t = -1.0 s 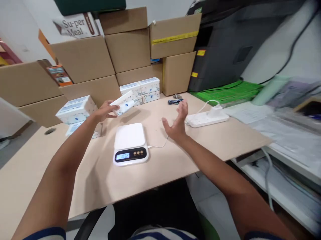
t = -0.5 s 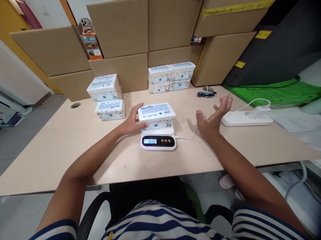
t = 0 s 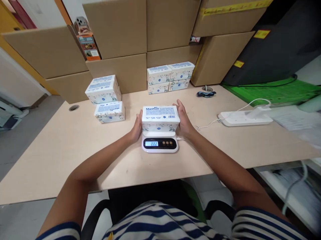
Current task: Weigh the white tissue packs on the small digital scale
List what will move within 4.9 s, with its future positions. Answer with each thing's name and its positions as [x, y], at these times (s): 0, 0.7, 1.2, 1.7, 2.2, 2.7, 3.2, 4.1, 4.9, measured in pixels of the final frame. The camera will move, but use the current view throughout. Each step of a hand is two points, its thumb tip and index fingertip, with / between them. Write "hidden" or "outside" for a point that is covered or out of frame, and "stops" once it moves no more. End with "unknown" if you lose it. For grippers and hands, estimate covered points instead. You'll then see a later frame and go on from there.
white floral tissue pack: [160, 118] [162, 117] [161, 117] [158, 115] [153, 113] [151, 115] [158, 115] [157, 115] [159, 118]
right hand: [182, 105]/[176, 98] [183, 114]/[172, 101] [177, 115]/[170, 104] [162, 122]/[172, 110] [166, 126]/[167, 117] [172, 119]/[168, 122] [178, 124]/[177, 124] [173, 115]/[176, 128] [173, 115]/[177, 124]

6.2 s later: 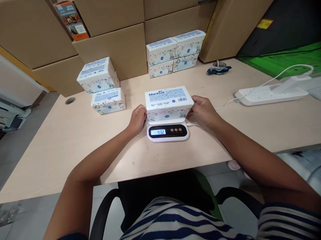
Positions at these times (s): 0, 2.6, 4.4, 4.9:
white floral tissue pack: [169, 104] [105, 93] [104, 96] [91, 88]
left hand: [145, 110]/[142, 114] [93, 84]/[83, 87] [80, 90]/[98, 84] outside/[35, 76]
right hand: [179, 102]/[183, 104] [123, 86]/[126, 88] [111, 75]/[99, 87] [125, 66]/[125, 73]

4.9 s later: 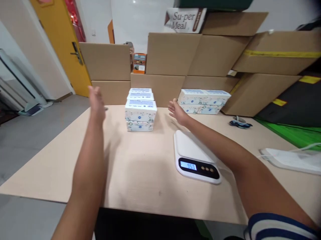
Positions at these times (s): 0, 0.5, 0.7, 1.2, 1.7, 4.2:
white floral tissue pack: [193, 97] [193, 97] [193, 97] [194, 88] hidden [204, 135]
left hand: [85, 80]/[102, 83] [154, 106]/[162, 61] [203, 109]/[201, 101] [204, 97]/[190, 87] unknown
right hand: [172, 96]/[164, 100] [225, 138]/[215, 130] [221, 148]/[216, 139] [215, 143]/[213, 136] [221, 140]/[216, 135] [246, 138]/[205, 135]

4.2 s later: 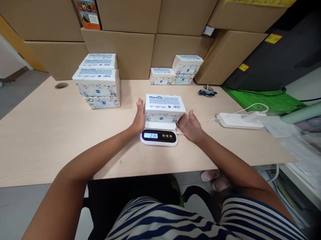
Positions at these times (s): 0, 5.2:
white floral tissue pack: [165, 108] [130, 78]
right hand: [192, 107]/[165, 108] [146, 83]/[152, 76]

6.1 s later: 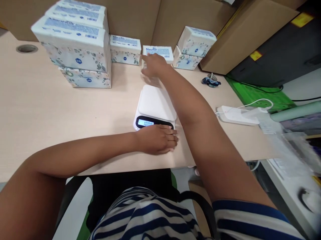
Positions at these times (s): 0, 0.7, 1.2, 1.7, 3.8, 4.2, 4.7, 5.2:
white floral tissue pack: [158, 56] [151, 61] [154, 72] [169, 73] [170, 93] stops
left hand: [172, 150]/[174, 147] [173, 151]/[172, 149] [175, 153]/[175, 145] [173, 176]/[184, 155] unknown
right hand: [139, 75]/[137, 60] [148, 74]/[146, 52] [155, 83]/[157, 61] [166, 91]/[169, 60] [216, 82]/[178, 78] [213, 81]/[183, 81] [217, 83]/[183, 84] [211, 85]/[188, 87]

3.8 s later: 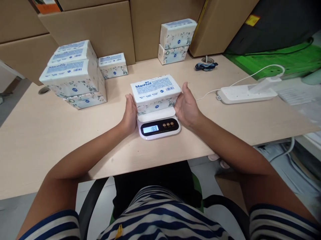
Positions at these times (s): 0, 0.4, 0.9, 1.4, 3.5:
right hand: [188, 75]/[158, 79] [186, 75]/[165, 80] [188, 76]/[164, 83] [191, 76]/[174, 82] [196, 77]/[186, 86]

